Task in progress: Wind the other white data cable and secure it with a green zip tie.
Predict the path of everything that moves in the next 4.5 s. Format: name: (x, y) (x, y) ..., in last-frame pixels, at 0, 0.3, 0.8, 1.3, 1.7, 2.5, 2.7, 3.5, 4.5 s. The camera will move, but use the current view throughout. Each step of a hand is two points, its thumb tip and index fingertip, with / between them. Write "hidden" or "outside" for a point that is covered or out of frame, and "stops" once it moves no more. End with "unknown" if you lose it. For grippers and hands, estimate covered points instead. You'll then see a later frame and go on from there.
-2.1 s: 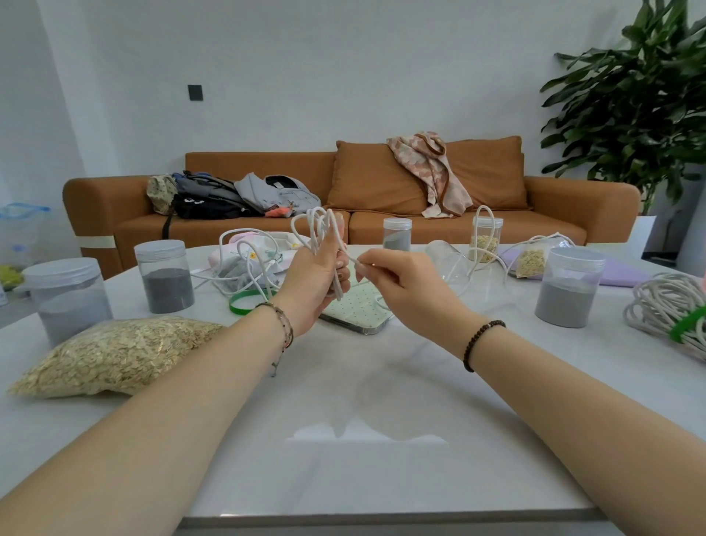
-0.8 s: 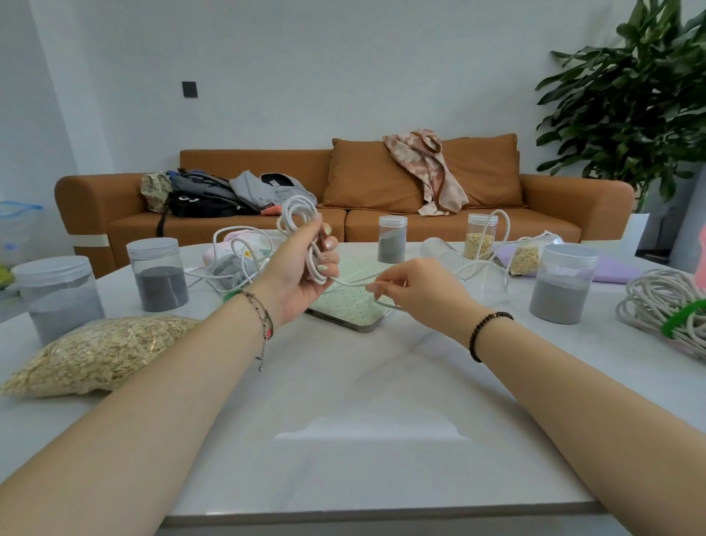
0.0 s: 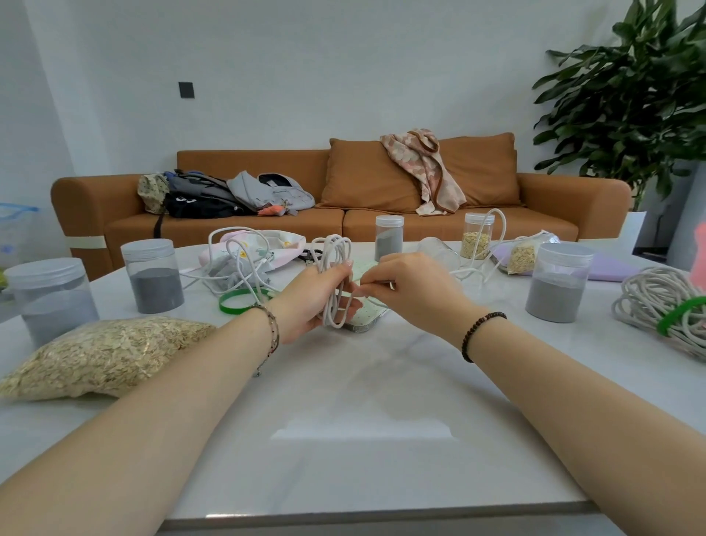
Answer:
white data cable: (335, 271) (330, 255) (330, 252) (296, 234) (327, 247) (301, 233) (285, 225) (318, 247) (288, 234)
left hand: (353, 261)/(355, 281) (346, 256)/(348, 276) (350, 253)/(341, 275) (325, 223)/(317, 253) (363, 247)/(350, 264) (326, 239)/(325, 239) (304, 219)/(314, 231) (338, 248)/(346, 253) (312, 223)/(317, 242)
right hand: (352, 285)/(358, 288) (356, 279)/(380, 291) (375, 258)/(381, 276) (372, 255)/(370, 267) (361, 265)/(349, 267) (355, 280)/(367, 297) (346, 279)/(357, 296) (374, 259)/(372, 266) (377, 252)/(379, 271)

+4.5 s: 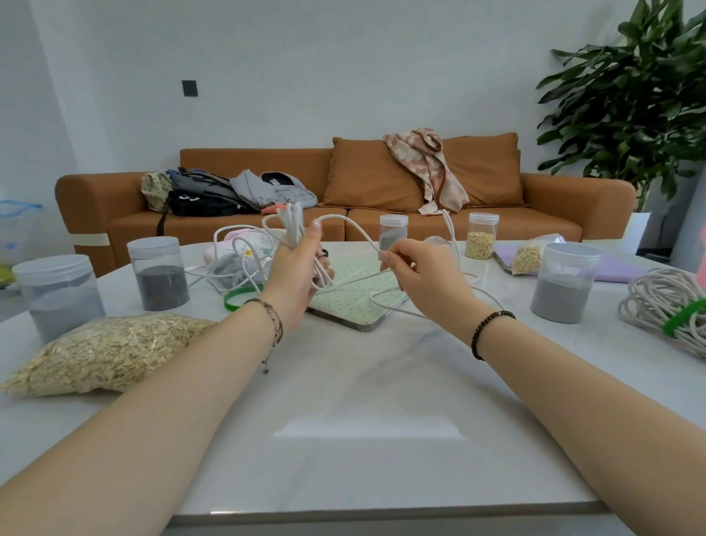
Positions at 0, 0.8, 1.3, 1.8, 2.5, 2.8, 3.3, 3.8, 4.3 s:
white data cable: (295, 232) (320, 239) (329, 245) (294, 231) (291, 228) (262, 223) (316, 240) (294, 225) (314, 238)
left hand: (318, 222)/(323, 240) (352, 233)/(352, 250) (366, 251)/(363, 251) (325, 225)/(329, 231) (312, 213)/(320, 233) (284, 208)/(288, 235) (342, 226)/(333, 247) (318, 218)/(312, 237) (351, 225)/(335, 250)
right hand: (383, 251)/(385, 270) (381, 249)/(373, 249) (367, 265)/(364, 267) (370, 262)/(373, 274) (357, 274)/(359, 286) (358, 279)/(363, 294) (380, 255)/(401, 273) (392, 253)/(406, 275) (373, 260)/(371, 268)

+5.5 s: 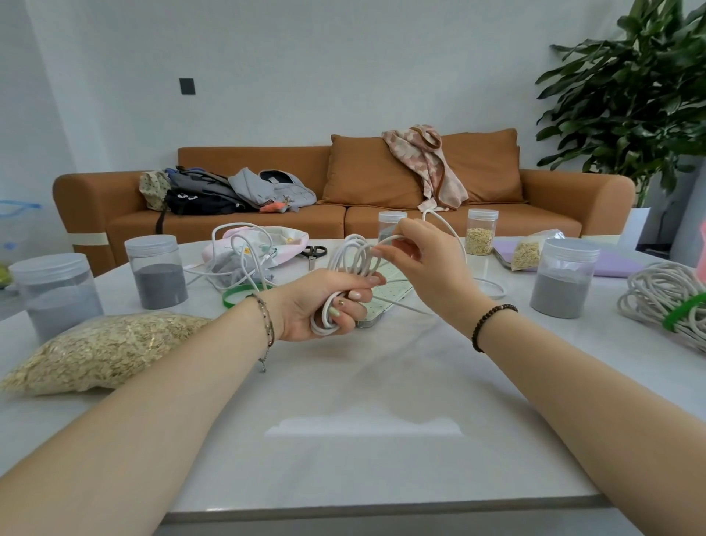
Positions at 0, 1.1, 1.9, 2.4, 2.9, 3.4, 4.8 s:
white data cable: (351, 265) (344, 243) (352, 246) (336, 237) (331, 233) (293, 223) (325, 259)
left hand: (378, 284)/(375, 285) (373, 245)/(369, 259) (390, 253)/(383, 267) (363, 248)/(352, 257) (362, 239)/(360, 240) (315, 219)/(321, 237) (351, 237)/(352, 249)
right hand: (370, 248)/(402, 258) (381, 239)/(390, 255) (364, 279)/(367, 251) (393, 249)/(387, 244) (365, 258)/(367, 263) (355, 266)/(368, 281) (363, 264)/(361, 269)

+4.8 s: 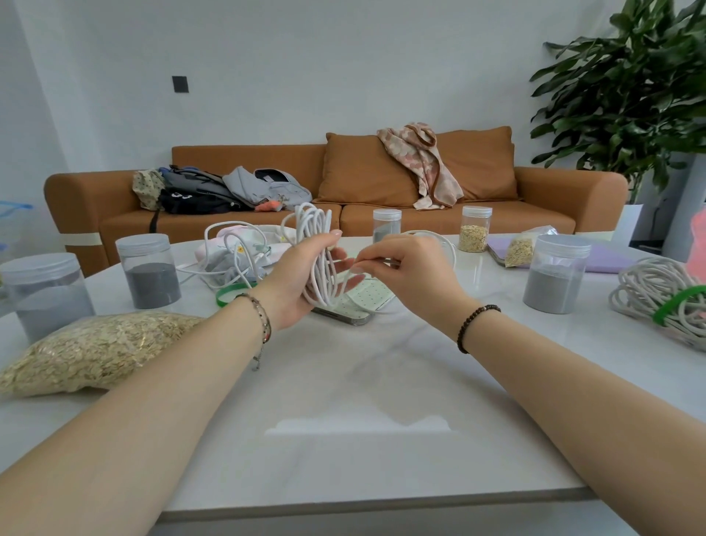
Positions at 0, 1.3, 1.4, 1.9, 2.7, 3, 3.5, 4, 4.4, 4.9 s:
white data cable: (318, 256) (276, 225) (280, 225) (318, 236) (331, 240) (328, 239) (304, 223) (286, 234) (281, 225) (277, 232)
left hand: (343, 235)/(345, 247) (299, 217)/(306, 235) (302, 220)/(309, 237) (344, 244)/(345, 249) (359, 236)/(359, 250) (358, 232)/(351, 255) (321, 224)/(328, 242) (288, 215)/(299, 227) (317, 234)/(309, 236) (268, 197)/(297, 201)
right hand: (356, 262)/(354, 266) (390, 224)/(386, 228) (390, 224)/(381, 224) (374, 244)/(370, 252) (367, 252)/(371, 267) (358, 258)/(362, 275) (343, 267)/(348, 274) (352, 262)/(356, 275) (350, 273)/(355, 283) (353, 263)/(368, 283)

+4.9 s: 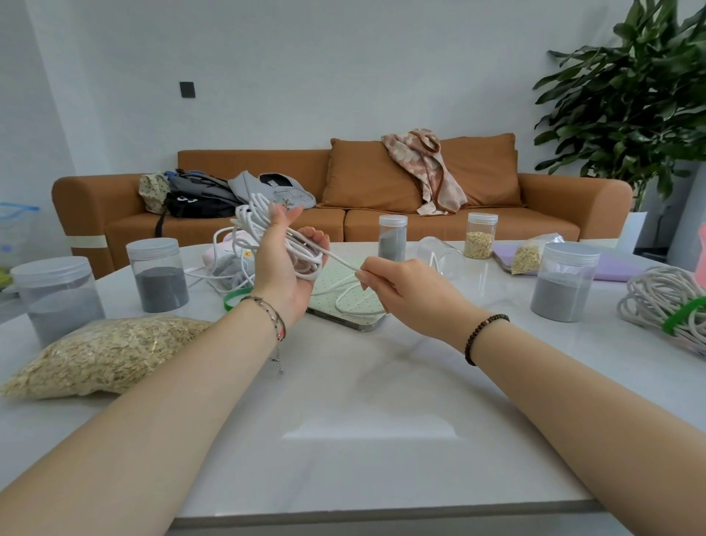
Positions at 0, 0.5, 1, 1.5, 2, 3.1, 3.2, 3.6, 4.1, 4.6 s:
white data cable: (287, 238) (323, 245) (274, 236) (329, 273) (342, 289) (319, 251) (328, 252) (331, 243) (305, 234) (310, 241)
left hand: (279, 204)/(307, 207) (336, 216)/(365, 230) (285, 214)/(300, 210) (348, 270)/(370, 264) (361, 294)/(367, 294) (345, 252)/(359, 238) (353, 258)/(368, 241) (359, 255)/(362, 246) (329, 238)/(333, 238) (330, 237)/(332, 235)
right hand: (362, 270)/(377, 290) (376, 275)/(377, 289) (368, 275)/(370, 281) (375, 263)/(373, 269) (370, 274)/(392, 270) (387, 243)/(392, 254) (384, 245)/(390, 256) (370, 251)/(381, 261) (372, 262)/(384, 273) (373, 267)/(373, 276)

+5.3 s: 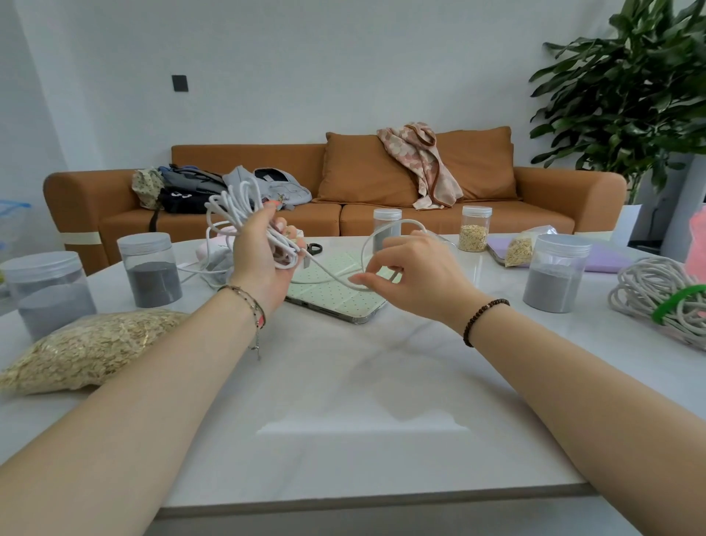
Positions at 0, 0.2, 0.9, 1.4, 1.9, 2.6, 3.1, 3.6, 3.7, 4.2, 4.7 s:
white data cable: (259, 221) (281, 227) (299, 238) (345, 258) (335, 246) (312, 236) (332, 241) (334, 239) (333, 237) (307, 225) (314, 229)
left hand: (279, 208)/(277, 223) (299, 209)/(297, 220) (327, 232)/(320, 234) (377, 243)/(380, 264) (359, 265)/(360, 259) (336, 234)/(348, 226) (361, 255)/(358, 250) (362, 257)/(367, 252) (361, 251)/(364, 248) (329, 230)/(332, 228) (344, 240)/(341, 246)
right hand: (350, 269)/(372, 281) (339, 289)/(387, 288) (358, 251)/(371, 262) (357, 254)/(394, 270) (371, 239)/(383, 263) (405, 223)/(402, 246) (383, 239)/(385, 261) (364, 254)/(371, 277) (361, 256)/(370, 280) (371, 254)/(380, 273) (359, 261)/(370, 279)

